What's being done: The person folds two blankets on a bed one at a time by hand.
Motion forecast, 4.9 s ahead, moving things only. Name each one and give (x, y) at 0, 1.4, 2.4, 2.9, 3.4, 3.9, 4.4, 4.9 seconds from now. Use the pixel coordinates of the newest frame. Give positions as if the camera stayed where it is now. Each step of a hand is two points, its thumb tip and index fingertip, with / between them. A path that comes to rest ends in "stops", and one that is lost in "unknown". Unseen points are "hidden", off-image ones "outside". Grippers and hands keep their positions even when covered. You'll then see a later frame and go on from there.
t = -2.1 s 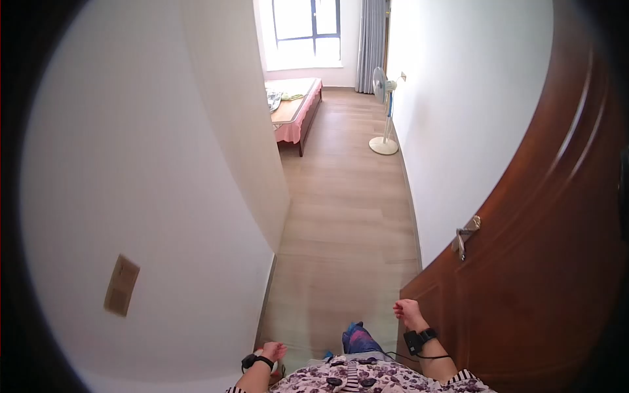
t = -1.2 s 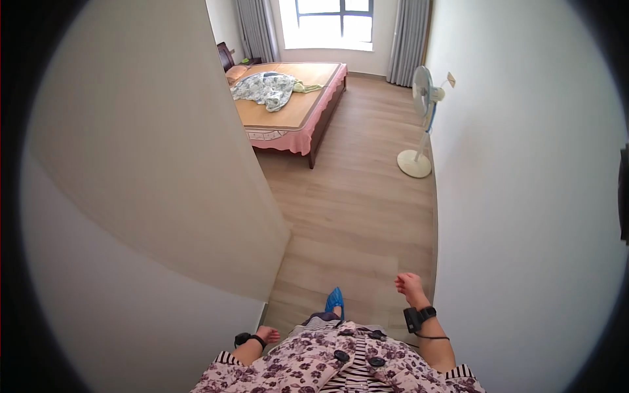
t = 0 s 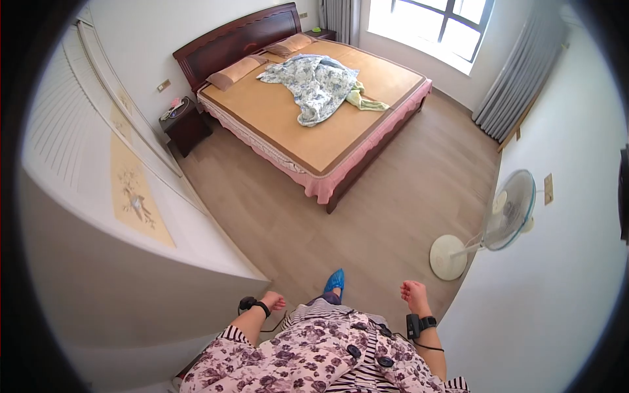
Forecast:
blue and white floral quilt: (314, 84) (314, 84) (314, 84) (314, 84) (314, 84) (359, 101) (366, 89) (400, 107)
left hand: (282, 296)/(284, 299) (304, 279)/(305, 280) (391, 231)/(393, 232) (389, 184)/(390, 184) (411, 186)/(412, 185) (415, 182)/(417, 183) (410, 158)/(409, 158) (442, 141)/(422, 142)
right hand: (407, 282)/(405, 283) (406, 257)/(404, 258) (454, 153)/(454, 156) (448, 138)/(448, 140) (398, 118)/(397, 121) (385, 116)/(385, 120) (392, 72)/(389, 72) (460, 137)/(460, 139)

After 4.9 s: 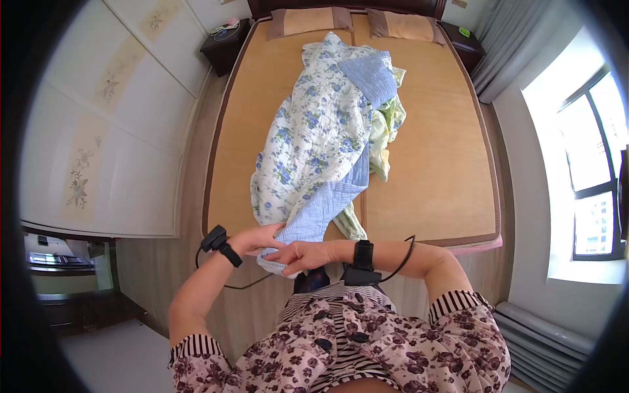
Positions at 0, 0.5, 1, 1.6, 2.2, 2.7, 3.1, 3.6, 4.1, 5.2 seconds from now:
blue and white floral quilt: (319, 147) (302, 156) (286, 150) (294, 173) (271, 194) (289, 165) (292, 149) (286, 133) (191, 162) (95, 175)
left hand: (289, 249)/(288, 222) (281, 243)/(290, 224) (253, 222)/(267, 214) (198, 314)/(188, 290) (163, 250)/(169, 242) (200, 251)/(189, 238) (186, 242)/(184, 227) (170, 225)/(172, 215) (144, 227)/(144, 219) (109, 225)/(108, 197)
right hand: (286, 277)/(294, 276) (264, 307)/(272, 304) (346, 187)/(324, 202) (333, 125)/(340, 135) (304, 250)/(324, 246) (327, 169)/(328, 168) (318, 144)/(320, 137) (326, 125)/(335, 121) (213, 149)/(216, 153) (94, 200)/(96, 194)

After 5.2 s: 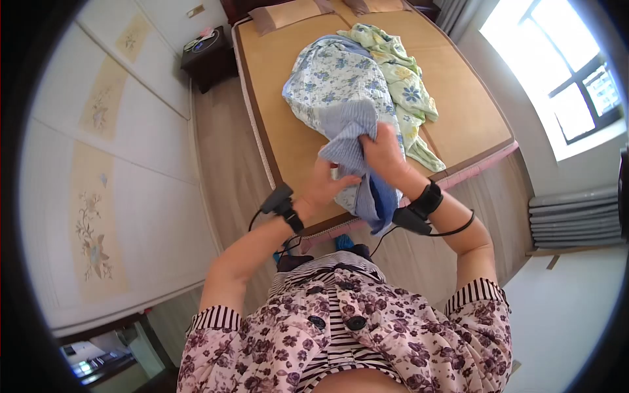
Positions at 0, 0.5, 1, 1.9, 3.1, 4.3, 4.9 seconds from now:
blue and white floral quilt: (346, 108) (240, 83) (248, 103) (241, 121) (240, 89) (267, 14) (425, 17)
left hand: (357, 176)/(341, 146) (284, 108)/(272, 80) (266, 108)/(269, 101) (278, 112)/(283, 109) (234, 8)/(241, 7) outside outside
right hand: (360, 134)/(358, 128) (275, 51)/(282, 45) outside unknown

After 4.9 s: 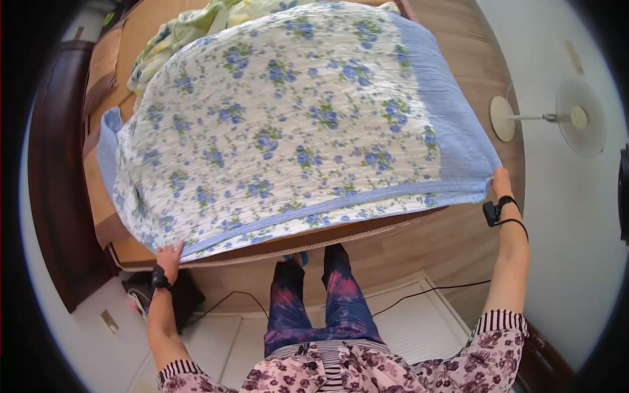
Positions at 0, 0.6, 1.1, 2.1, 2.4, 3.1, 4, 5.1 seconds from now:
blue and white floral quilt: (295, 133) (248, 162) (213, 160) (207, 159) (202, 165) (171, 177) (147, 195) (156, 189)
left hand: (174, 256)/(181, 242) (200, 262)/(203, 254) (186, 267)/(187, 264) (131, 192)/(138, 184) (124, 198)/(127, 190) (130, 226)/(130, 220) (104, 242)/(98, 236) (116, 193)/(123, 188)
right hand: (498, 174)/(495, 174) (381, 169)/(377, 163) (165, 245)/(165, 220) (186, 230)/(188, 229) (192, 230)/(197, 230) (123, 220)/(122, 209) (114, 234)/(109, 224) (110, 274)/(105, 272)

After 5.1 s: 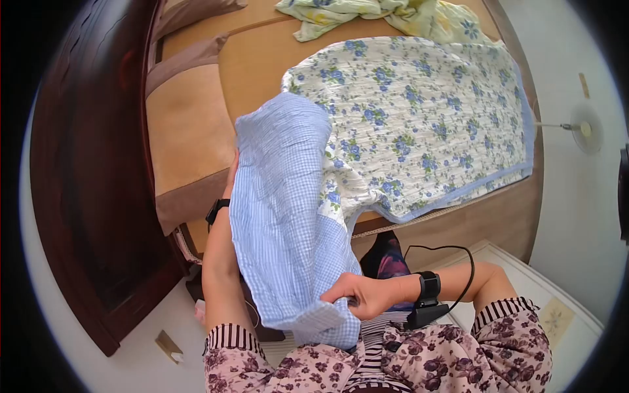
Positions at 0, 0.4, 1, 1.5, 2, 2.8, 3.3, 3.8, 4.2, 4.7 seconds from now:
blue and white floral quilt: (369, 147) (362, 146) (339, 144) (323, 153) (322, 141) (320, 143) (286, 135) (310, 159) (324, 169) (339, 167)
left hand: (252, 150)/(266, 144) (198, 133)/(194, 121) (124, 158)/(123, 153) (191, 182)/(179, 184) (179, 169)/(171, 172) (164, 132)/(153, 133) (128, 124)/(130, 115) (183, 164)/(170, 163) (210, 214)/(203, 219) (205, 239)/(195, 237)
right hand: (352, 309)/(321, 314) (327, 320)/(303, 323) (218, 281)/(204, 261) (326, 222)/(328, 225) (346, 211)/(352, 219) (364, 228)/(364, 238) (366, 144)/(367, 134) (313, 162)/(310, 141) (367, 217)/(368, 223) (409, 204)/(405, 209)

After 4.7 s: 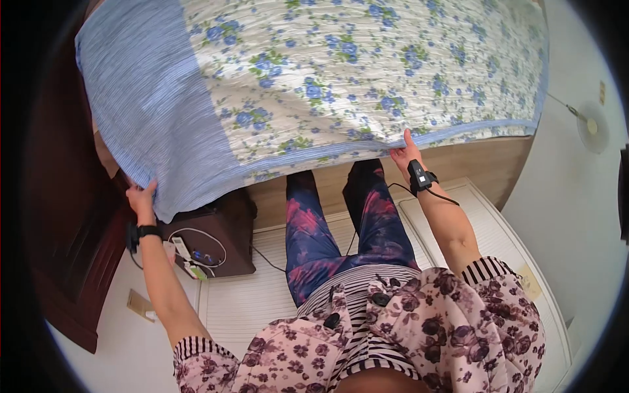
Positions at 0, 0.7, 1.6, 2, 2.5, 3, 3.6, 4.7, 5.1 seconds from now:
blue and white floral quilt: (319, 74) (305, 69) (321, 63) (323, 64) (325, 62) (322, 67) (326, 83) (336, 48) outside
left hand: (152, 182)/(142, 182) (140, 210)/(136, 209) (237, 182)/(249, 180) (208, 192)/(213, 193) (174, 219)/(194, 217) (236, 197)/(246, 198) (233, 198)/(242, 192) (168, 260)/(169, 250) (68, 141)/(71, 138)
right hand: (407, 129)/(400, 135) (414, 150)/(411, 153) (453, 124)/(449, 120) (463, 141)/(459, 135) (467, 143)/(466, 143) (472, 140)/(471, 140) (469, 147)/(468, 148) (475, 151)/(471, 147) (517, 60)/(514, 60)

